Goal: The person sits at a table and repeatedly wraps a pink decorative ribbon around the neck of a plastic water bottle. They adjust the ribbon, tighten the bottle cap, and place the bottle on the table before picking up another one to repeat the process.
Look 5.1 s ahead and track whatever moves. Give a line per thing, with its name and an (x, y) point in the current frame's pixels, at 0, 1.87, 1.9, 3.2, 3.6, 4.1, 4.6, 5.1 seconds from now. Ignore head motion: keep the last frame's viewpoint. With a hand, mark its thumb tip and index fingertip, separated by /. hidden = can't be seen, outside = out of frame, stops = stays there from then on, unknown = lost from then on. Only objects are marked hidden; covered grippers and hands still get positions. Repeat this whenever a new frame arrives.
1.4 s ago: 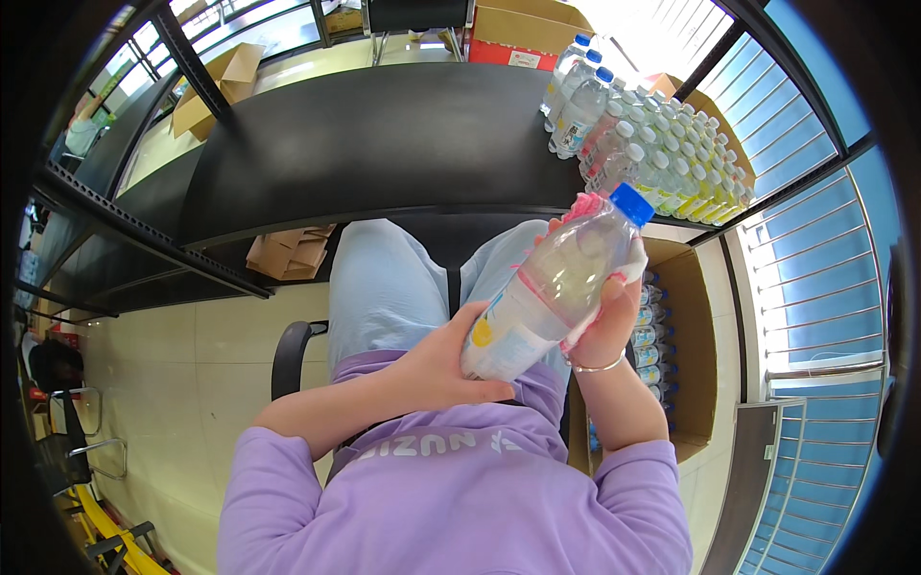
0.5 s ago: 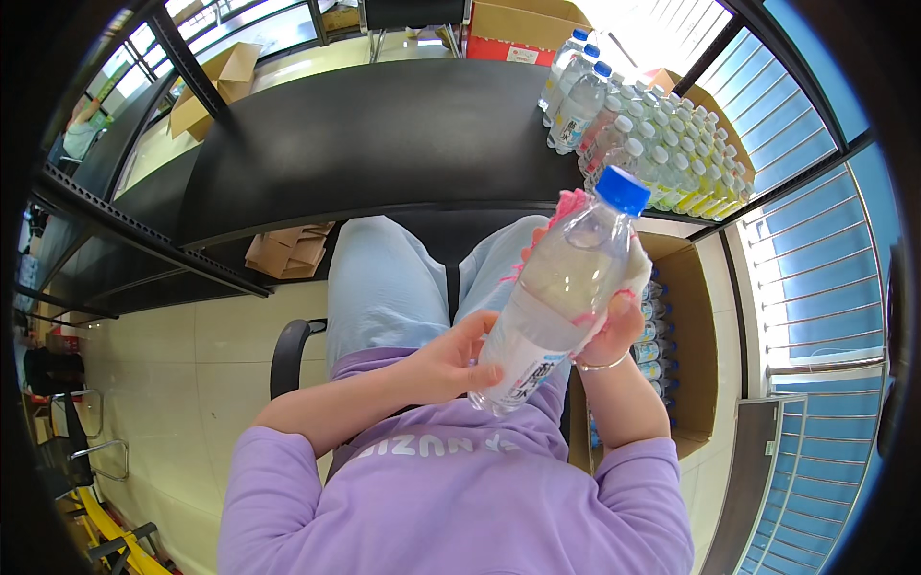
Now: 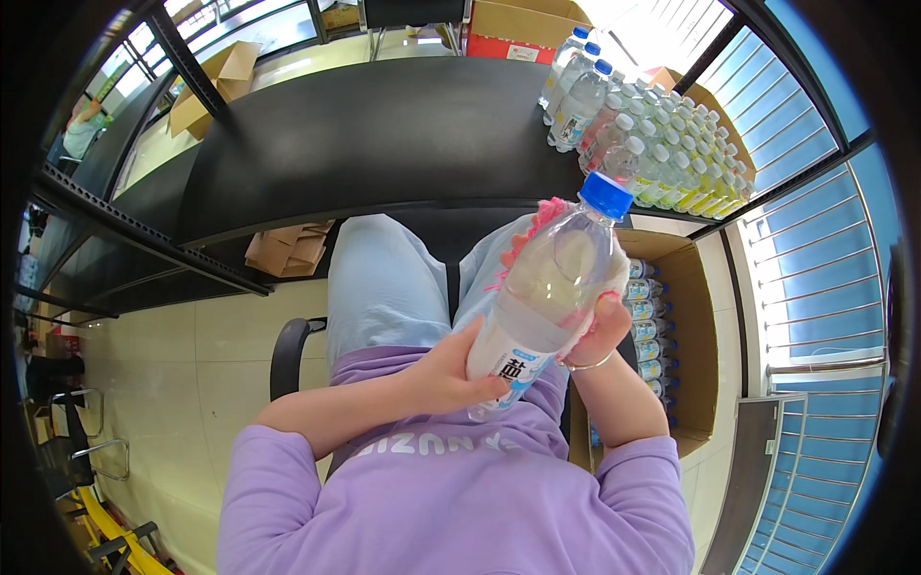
clear plastic bottle with blue cap: (544, 299) (430, 273) (422, 270) (421, 245) (419, 227) (435, 263) (455, 282) (498, 281)
white cloth with pink trim: (568, 266) (536, 343) (538, 336) (519, 268) (576, 243) (554, 247) (513, 280) (534, 295)
left hand: (505, 386)/(515, 331) (317, 133)/(340, 132) (308, 133)/(330, 131) (276, 173)/(291, 181) (249, 178)/(260, 192) (278, 182)/(289, 210) (375, 184)/(387, 198) (474, 219)/(485, 201)
right hand: (613, 292)/(562, 204) (512, 288)/(447, 307) (515, 288)/(453, 302) (508, 307)/(522, 222) (581, 240)/(557, 197) (577, 213)/(538, 211) (497, 317)/(499, 233) (490, 335)/(514, 231)

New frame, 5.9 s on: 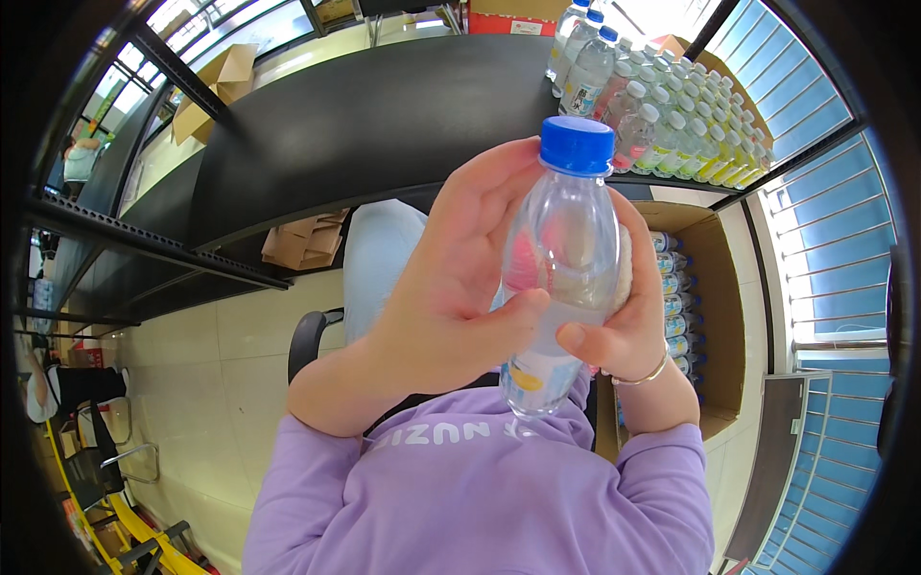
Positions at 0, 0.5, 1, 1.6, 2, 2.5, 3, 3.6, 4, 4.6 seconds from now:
clear plastic bottle with blue cap: (557, 280) (557, 280) (549, 274) (532, 289) (494, 223) (535, 172) (520, 121) (506, 89) (517, 96) (581, 90)
white cloth with pink trim: (597, 266) (595, 264) (592, 260) (582, 351) (555, 286) (582, 294) (564, 198) (531, 145) (534, 150) (583, 149)
left hand: (541, 300)/(527, 135) (537, 289)/(529, 140) (541, 265)/(523, 141) (507, 157)/(556, 177) (465, 59)/(499, 96) (489, 165)/(500, 143) (530, 170)/(505, 141) (507, 139)/(481, 101) (514, 144)/(492, 104) (576, 130)/(560, 93)
right hand: (560, 332)/(583, 187) (555, 332)/(581, 189) (550, 329)/(579, 186) (565, 330)/(513, 209) (521, 329)/(495, 229) (554, 261)/(524, 198) (530, 208)/(535, 162) (510, 150)/(516, 118) (515, 154)/(522, 125) (572, 136)/(588, 127)

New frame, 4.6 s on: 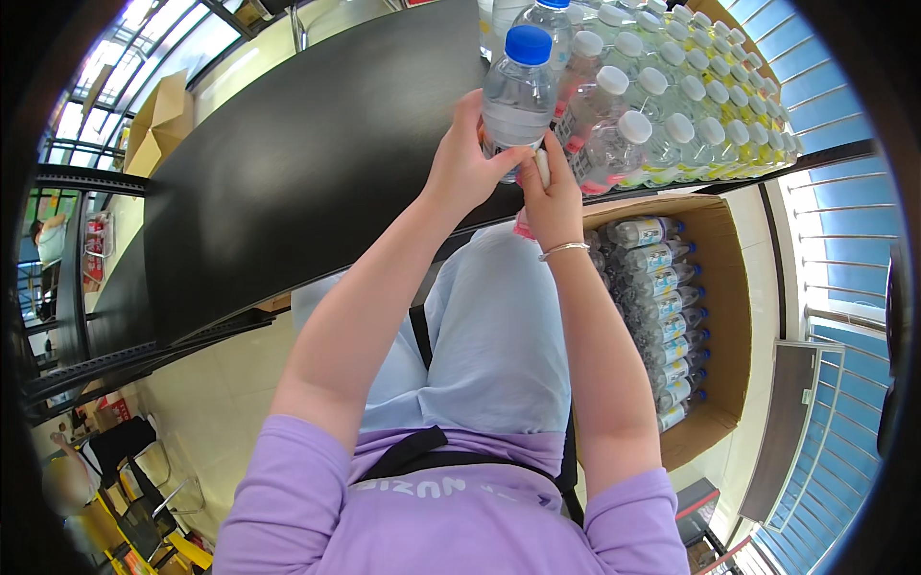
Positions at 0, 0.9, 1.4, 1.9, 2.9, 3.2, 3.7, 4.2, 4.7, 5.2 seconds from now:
clear plastic bottle with blue cap: (517, 108) (560, 100) (560, 96) stops
white cloth with pink trim: (540, 172) (518, 199) (523, 195) (520, 195) (515, 259) (562, 256) (607, 329) (602, 243) (596, 239) (596, 264)
left hand: (525, 154)/(494, 98) (550, 150)/(519, 106) (545, 146)/(517, 106) (545, 142)/(519, 103) (512, 233)/(505, 221) (543, 251)/(542, 243) (585, 259)/(581, 258) (595, 246)/(589, 250) (595, 243)/(590, 245) (607, 255)/(601, 229)
right hand: (521, 159)/(546, 134) (501, 190)/(559, 159) (507, 185)/(560, 153) (503, 187)/(550, 154) (517, 250)/(505, 228) (579, 267)/(571, 253) (618, 332)/(614, 329) (618, 245)/(608, 240) (615, 240)/(605, 237) (614, 257)/(600, 246)

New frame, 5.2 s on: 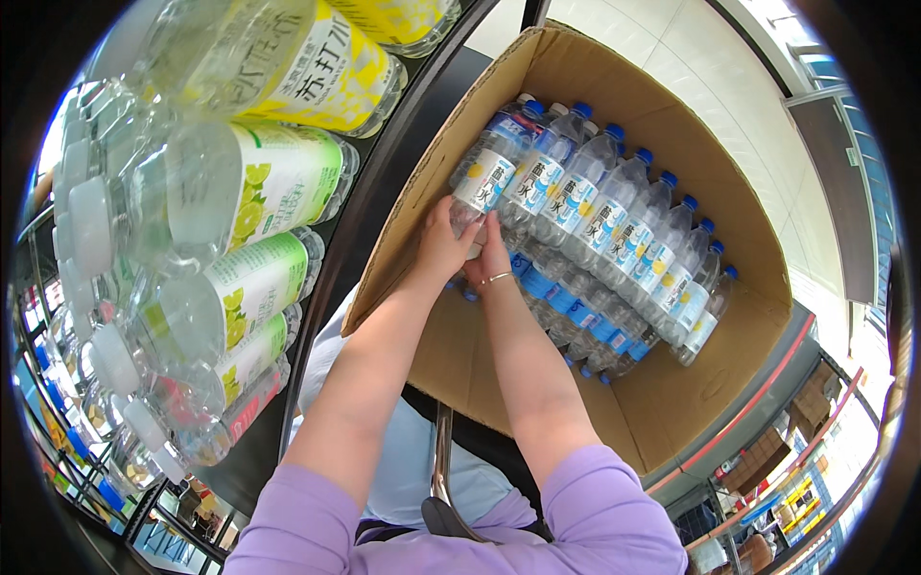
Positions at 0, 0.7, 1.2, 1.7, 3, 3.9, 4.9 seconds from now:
white cloth with pink trim: (476, 239) (432, 236) (427, 290) (480, 522) outside outside outside
clear plastic bottle with blue cap: (488, 170) (459, 218) (457, 291) (425, 509) outside outside outside
left hand: (474, 227)/(446, 198) (454, 281)/(430, 253) (435, 317)/(413, 294) (447, 559)/(387, 485) outside outside outside/(380, 569)
right hand: (489, 212)/(467, 209) (454, 237)/(453, 222) (461, 319)/(453, 281) (442, 539)/(435, 470) outside outside outside

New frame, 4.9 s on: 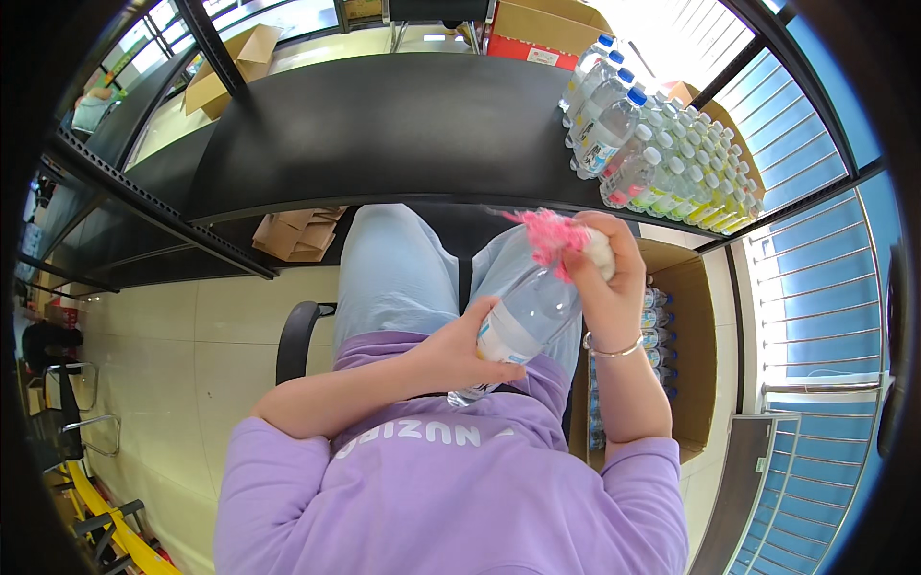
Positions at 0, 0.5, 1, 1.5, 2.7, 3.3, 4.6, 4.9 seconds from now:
white cloth with pink trim: (566, 244) (595, 211) (616, 207) (556, 297) (560, 264) (594, 288) (600, 248) (604, 262)
clear plastic bottle with blue cap: (524, 316) (522, 309) (516, 305) (511, 303) (523, 294) (550, 302) (551, 284) (557, 289)
left hand: (518, 377)/(500, 310) (514, 367)/(495, 300) (510, 363)/(493, 299) (508, 361)/(491, 301) (503, 376)/(480, 296) (502, 404)/(506, 312) (509, 382)/(491, 283) (504, 394)/(498, 288)
right hand: (567, 258)/(576, 235) (629, 210)/(612, 193) (644, 208)/(629, 186) (574, 267)/(555, 246) (587, 221)/(557, 214) (629, 253)/(568, 211) (567, 267)/(588, 214) (611, 288)/(582, 208)

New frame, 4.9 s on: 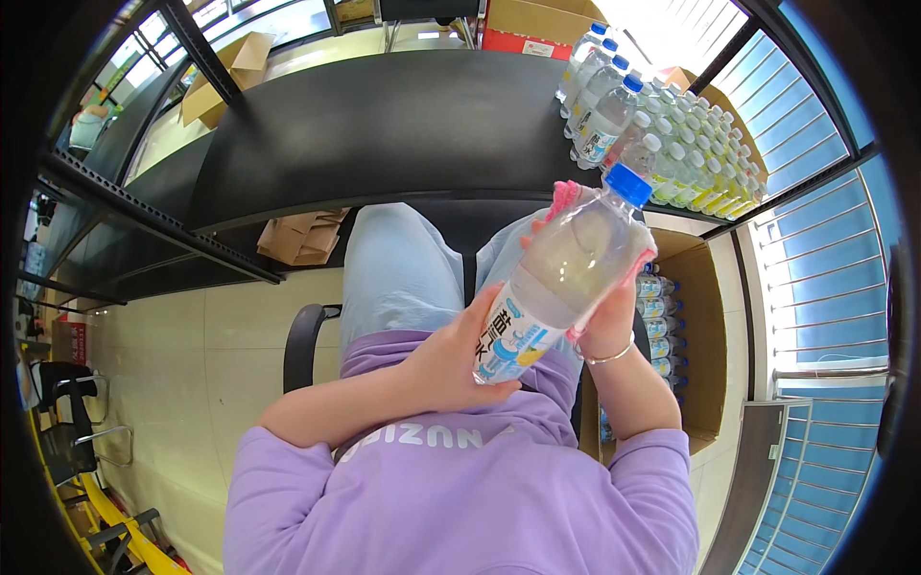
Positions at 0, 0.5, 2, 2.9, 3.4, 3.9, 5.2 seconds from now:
white cloth with pink trim: (604, 252) (598, 259) (589, 260) (570, 273) (531, 282) (500, 311) (460, 264)
clear plastic bottle with blue cap: (558, 282) (555, 299) (552, 290) (535, 296) (523, 308) (494, 330) (408, 222)
left hand: (510, 390)/(500, 282) (511, 405)/(515, 305) (495, 358)/(504, 293) (500, 376)/(513, 325) (486, 388)/(524, 366) (413, 241)/(450, 221) (352, 138)/(355, 142)
right hand: (612, 278)/(580, 197) (655, 253)/(565, 206) (645, 248)/(573, 204) (616, 244)/(538, 222) (586, 250)/(499, 240) (547, 271)/(463, 281) (445, 294)/(470, 221)

